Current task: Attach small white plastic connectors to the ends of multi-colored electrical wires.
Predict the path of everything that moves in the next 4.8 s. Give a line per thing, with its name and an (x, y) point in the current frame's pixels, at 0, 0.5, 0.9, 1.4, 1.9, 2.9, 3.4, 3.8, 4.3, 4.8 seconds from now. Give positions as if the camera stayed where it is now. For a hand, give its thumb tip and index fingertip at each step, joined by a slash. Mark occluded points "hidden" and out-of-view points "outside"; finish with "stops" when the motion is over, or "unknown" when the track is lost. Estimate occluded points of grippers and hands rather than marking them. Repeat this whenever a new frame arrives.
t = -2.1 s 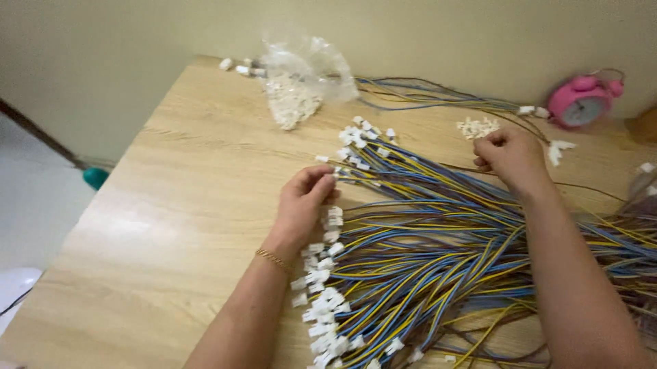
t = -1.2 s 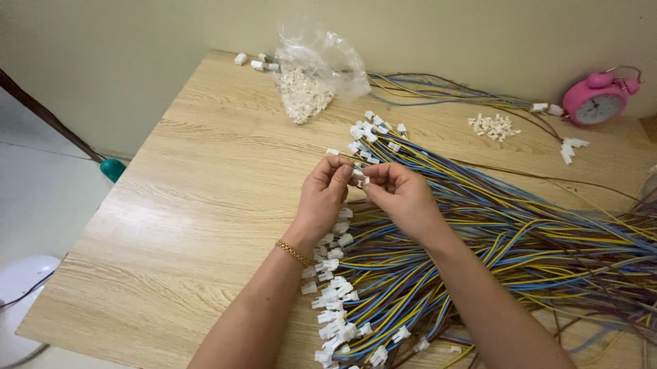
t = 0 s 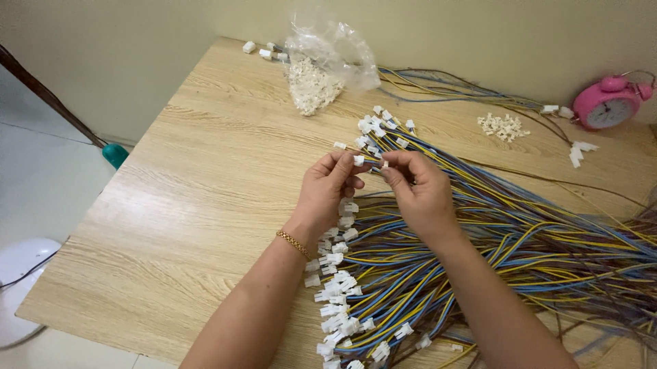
multi-colored wire set with white connector: (373, 161) (370, 166) (372, 166) (375, 168) (366, 160) (386, 165) (385, 162) (387, 166) stops
small white plastic clip: (385, 164) (374, 174) (379, 172) (387, 164) (373, 173) (373, 171) hidden hidden hidden hidden
left hand: (347, 156)/(358, 157) (354, 158)/(357, 166) (365, 169)/(369, 164) (362, 167)/(365, 165) (353, 161)/(353, 160) (365, 170)/(367, 168) (363, 169)/(365, 165) (366, 171)/(368, 168) (364, 172)/(369, 166) (363, 176)/(365, 171)
right hand: (385, 169)/(384, 158) (376, 176)/(376, 166) (380, 177)/(377, 168) (386, 169)/(386, 160) (373, 176)/(370, 167) (381, 170)/(377, 167) (380, 170)/(378, 170) (381, 173)/(380, 173) (382, 174)/(377, 172) (381, 177)/(373, 176)

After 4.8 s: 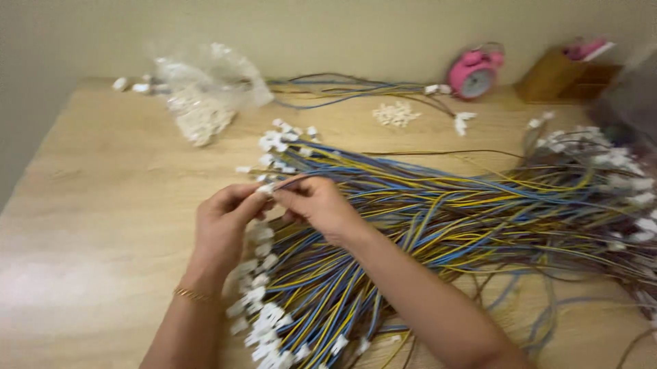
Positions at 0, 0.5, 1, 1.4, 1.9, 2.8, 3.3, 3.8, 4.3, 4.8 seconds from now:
multi-colored wire set with white connector: (283, 182) (270, 182) (270, 184) (273, 188) (276, 187) (269, 178) (271, 180) (280, 180) (286, 183) (288, 184)
small white plastic clip: hidden hidden hidden hidden (416, 121) (273, 200) (265, 205) (271, 191) hidden hidden
left hand: (263, 196)/(265, 190) (246, 188)/(249, 186) (247, 190)/(250, 185) (248, 193)/(253, 187) (250, 192)/(253, 187) (245, 182)/(247, 178) (243, 184)/(247, 181) (254, 187)/(256, 182) (262, 192)/(265, 188) (266, 193)/(268, 188)
right hand: (280, 193)/(274, 194) (410, 128)/(415, 128) (409, 114)/(412, 123) (423, 119)/(422, 123) (420, 120)/(414, 125) (274, 204)/(272, 200) (270, 206)/(262, 203) (278, 190)/(270, 191) (279, 191)/(273, 191) (278, 193)/(276, 194)

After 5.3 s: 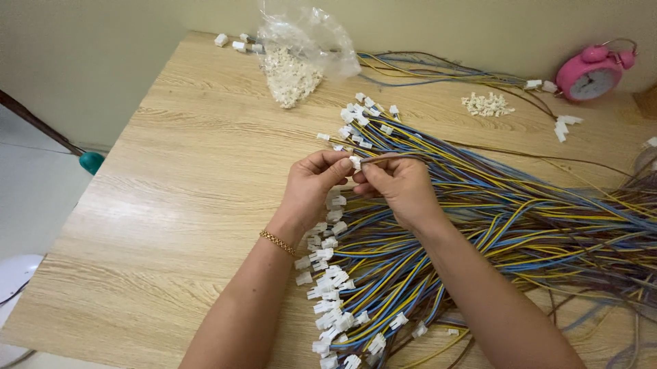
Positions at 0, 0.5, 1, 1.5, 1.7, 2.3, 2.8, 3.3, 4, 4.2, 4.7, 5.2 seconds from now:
multi-colored wire set with white connector: hidden hidden hidden (351, 145) (345, 159) (344, 152) (344, 157) (350, 157) (357, 154) (355, 150) stops
small white plastic clip: hidden hidden hidden hidden hidden (417, 124) (354, 164) (362, 159) (369, 156) (375, 147) (360, 160) (369, 152)
left hand: (347, 162)/(350, 158) (343, 162)/(345, 157) (333, 163)/(332, 158) (332, 147)/(336, 145) (325, 161)/(331, 158) (319, 149)/(332, 146) (324, 146)/(336, 146) (331, 150)/(343, 145) (336, 156)/(342, 139) (335, 153)/(336, 147) (337, 151)/(336, 155) (331, 149)/(336, 148)
right hand: (368, 167)/(361, 168) (359, 174)/(349, 175) (503, 124)/(499, 124) (487, 124)/(487, 117) (476, 122)/(485, 119) (422, 116)/(414, 114) (357, 169)/(350, 159) (362, 165)/(359, 153) (370, 161)/(366, 152) (375, 151)/(375, 144) (359, 164)/(359, 151) (368, 156)/(366, 146)

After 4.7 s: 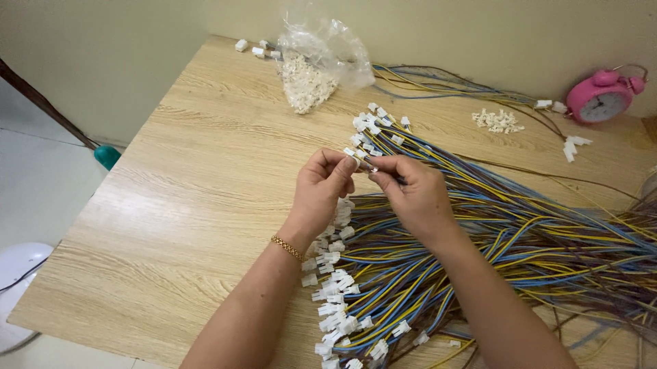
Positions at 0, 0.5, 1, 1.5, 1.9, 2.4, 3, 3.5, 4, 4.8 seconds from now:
multi-colored wire set with white connector: (364, 162) (365, 161) (366, 160) (381, 166) (383, 167) (382, 164) (384, 167) (359, 163) (362, 163) (366, 166)
left hand: (351, 160)/(349, 164) (345, 158)/(349, 157) (345, 158)/(345, 155) (356, 167)/(362, 162) (359, 168)/(363, 164) (355, 165)/(363, 159) (357, 169)/(361, 165) (337, 160)/(343, 158) (340, 159)/(346, 158) (343, 160)/(350, 159)
right hand: (373, 174)/(373, 161) (383, 167)/(381, 157) (369, 176)/(364, 169) (373, 173)/(369, 169) (374, 174)/(374, 166) (377, 172)/(370, 168) (378, 175)/(367, 175) (499, 127)/(499, 121) (507, 138)/(501, 128) (515, 130)/(517, 133)

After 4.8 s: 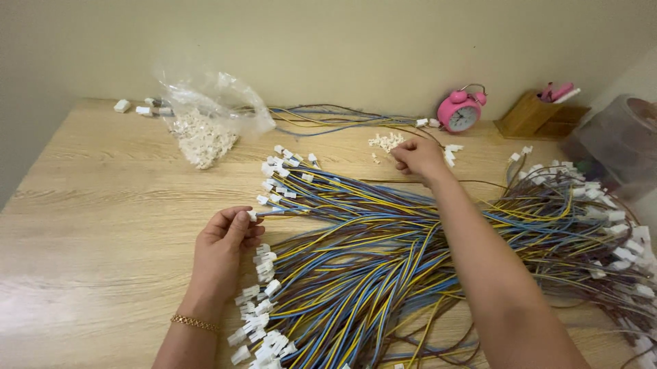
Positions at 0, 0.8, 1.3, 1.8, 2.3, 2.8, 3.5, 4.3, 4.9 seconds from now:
multi-colored wire set with white connector: (269, 214) (265, 203) (271, 205) (276, 208) (276, 208) (278, 212) (276, 211) (271, 244) hidden
small white plastic clip: (392, 151) (256, 223) (263, 216) hidden hidden hidden hidden hidden hidden
right hand: (394, 151)/(396, 153) (264, 226)/(257, 222) (270, 218)/(261, 212) (271, 218)/(264, 209) (270, 219)/(264, 211) (269, 219)/(266, 214) (268, 219)/(261, 215) (306, 247)/(304, 241) (366, 161)/(374, 159)

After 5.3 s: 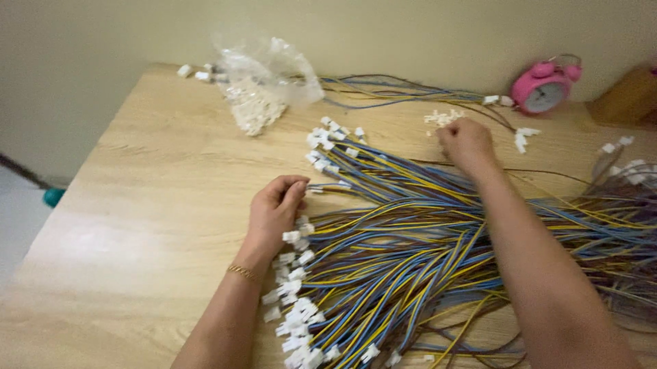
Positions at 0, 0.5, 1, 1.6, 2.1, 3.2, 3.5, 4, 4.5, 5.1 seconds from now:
multi-colored wire set with white connector: hidden hidden (329, 171) (342, 180) (341, 185) (349, 185) (349, 186) (353, 184) (353, 185) (348, 184)
small white plastic clip: hidden hidden (392, 151) (355, 186) (348, 185) (335, 193) hidden hidden hidden hidden
left hand: (303, 185)/(308, 183) (311, 177)/(313, 166) (317, 177)/(320, 172) (327, 178)/(335, 174) (330, 185)/(338, 185) (325, 186)/(330, 180) (326, 186)/(330, 179) (328, 189)/(334, 180) (330, 189)/(334, 184) (321, 189)/(327, 182)
right hand: (435, 133)/(444, 137) (421, 129)/(417, 123) (397, 153)/(388, 140) (356, 191)/(353, 179) (348, 189)/(346, 177) (342, 192)/(338, 193) (344, 192)/(340, 193) (346, 192)/(345, 193) (348, 191)/(342, 194) (371, 187)/(360, 190)

